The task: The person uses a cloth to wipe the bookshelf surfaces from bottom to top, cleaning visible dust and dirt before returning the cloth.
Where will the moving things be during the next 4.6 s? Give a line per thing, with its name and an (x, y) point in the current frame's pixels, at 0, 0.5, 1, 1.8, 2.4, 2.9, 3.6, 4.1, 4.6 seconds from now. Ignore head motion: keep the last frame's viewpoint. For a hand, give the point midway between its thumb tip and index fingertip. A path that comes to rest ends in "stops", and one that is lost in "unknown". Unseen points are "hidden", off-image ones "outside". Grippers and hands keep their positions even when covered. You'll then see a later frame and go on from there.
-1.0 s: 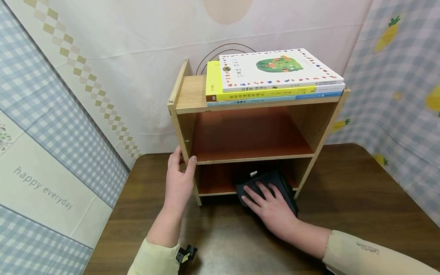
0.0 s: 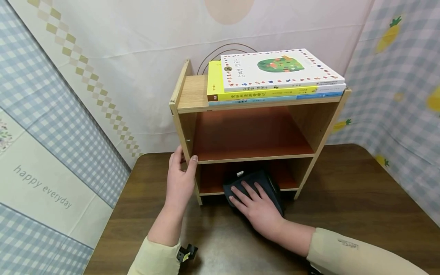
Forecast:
dark gray cloth: (253, 192) (245, 192) (237, 190) (232, 190) (228, 190) (228, 194) (221, 197) (218, 198) (217, 202)
right hand: (239, 203) (232, 202) (225, 202) unknown

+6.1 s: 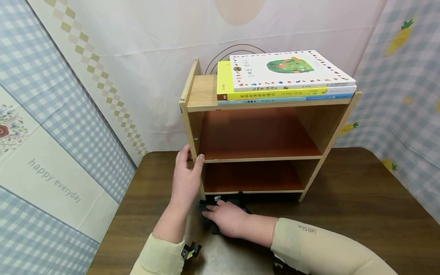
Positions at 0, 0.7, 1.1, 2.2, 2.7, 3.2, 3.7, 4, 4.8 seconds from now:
dark gray cloth: (223, 212) (223, 217) (227, 220) (223, 221) (224, 219) (228, 220) (238, 221) (246, 216) (268, 189)
right hand: (212, 218) (216, 219) (220, 223) (226, 224) (230, 221) (236, 221) (246, 222) (254, 219) (273, 195)

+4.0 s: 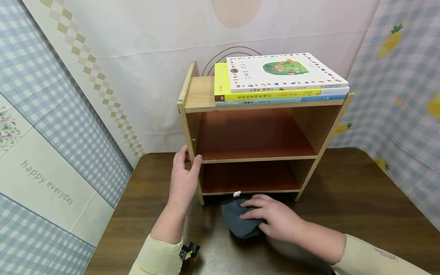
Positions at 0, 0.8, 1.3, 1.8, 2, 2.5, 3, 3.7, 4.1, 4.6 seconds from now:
dark gray cloth: (243, 216) (265, 189) (273, 180) (280, 177) (282, 176) (282, 176) (275, 176) stops
right hand: (251, 218) (270, 195) (277, 185) (284, 179) (285, 178) (286, 176) (276, 177) (264, 185) stops

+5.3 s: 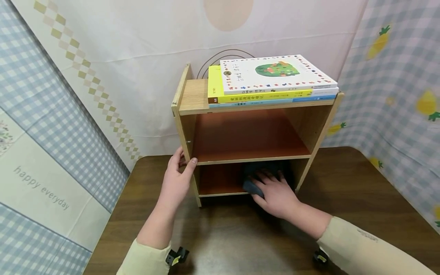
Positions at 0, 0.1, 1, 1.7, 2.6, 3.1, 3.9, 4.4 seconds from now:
dark gray cloth: (265, 179) (263, 179) (241, 180) (229, 181) (221, 183) (220, 183) (219, 179) (215, 177)
left hand: (193, 151) (193, 151) (181, 130) (178, 102) (184, 99) stops
right hand: (252, 187) (250, 187) (226, 189) (216, 190) (208, 193) (207, 193) (212, 184) (212, 180)

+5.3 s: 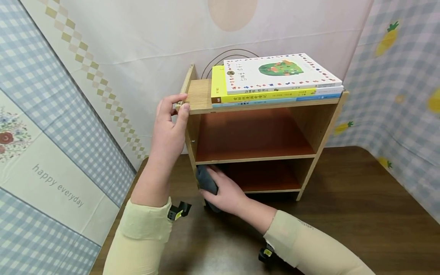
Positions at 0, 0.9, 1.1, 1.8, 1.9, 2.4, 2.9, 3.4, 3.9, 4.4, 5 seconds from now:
dark gray cloth: (209, 183) (215, 183) (218, 185) (220, 185) (220, 185) (219, 183) (219, 183) (227, 183) (241, 183) (255, 186) (273, 194)
right hand: (205, 178) (215, 186) (217, 189) (210, 195) (211, 193) (214, 193) (218, 195) (228, 195) (242, 195) (255, 198) (273, 207)

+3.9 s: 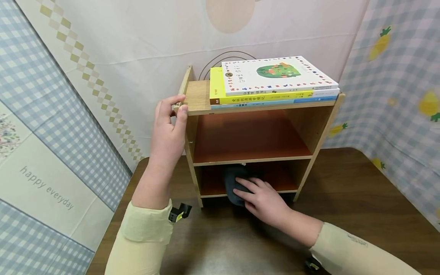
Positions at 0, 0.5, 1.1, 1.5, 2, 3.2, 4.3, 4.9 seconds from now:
dark gray cloth: (239, 184) (253, 188) (271, 195) (282, 196) (297, 197) (331, 191) (322, 167) (319, 169)
right hand: (240, 196) (253, 199) (270, 208) (284, 210) (298, 213) (329, 208) (317, 178) (312, 177)

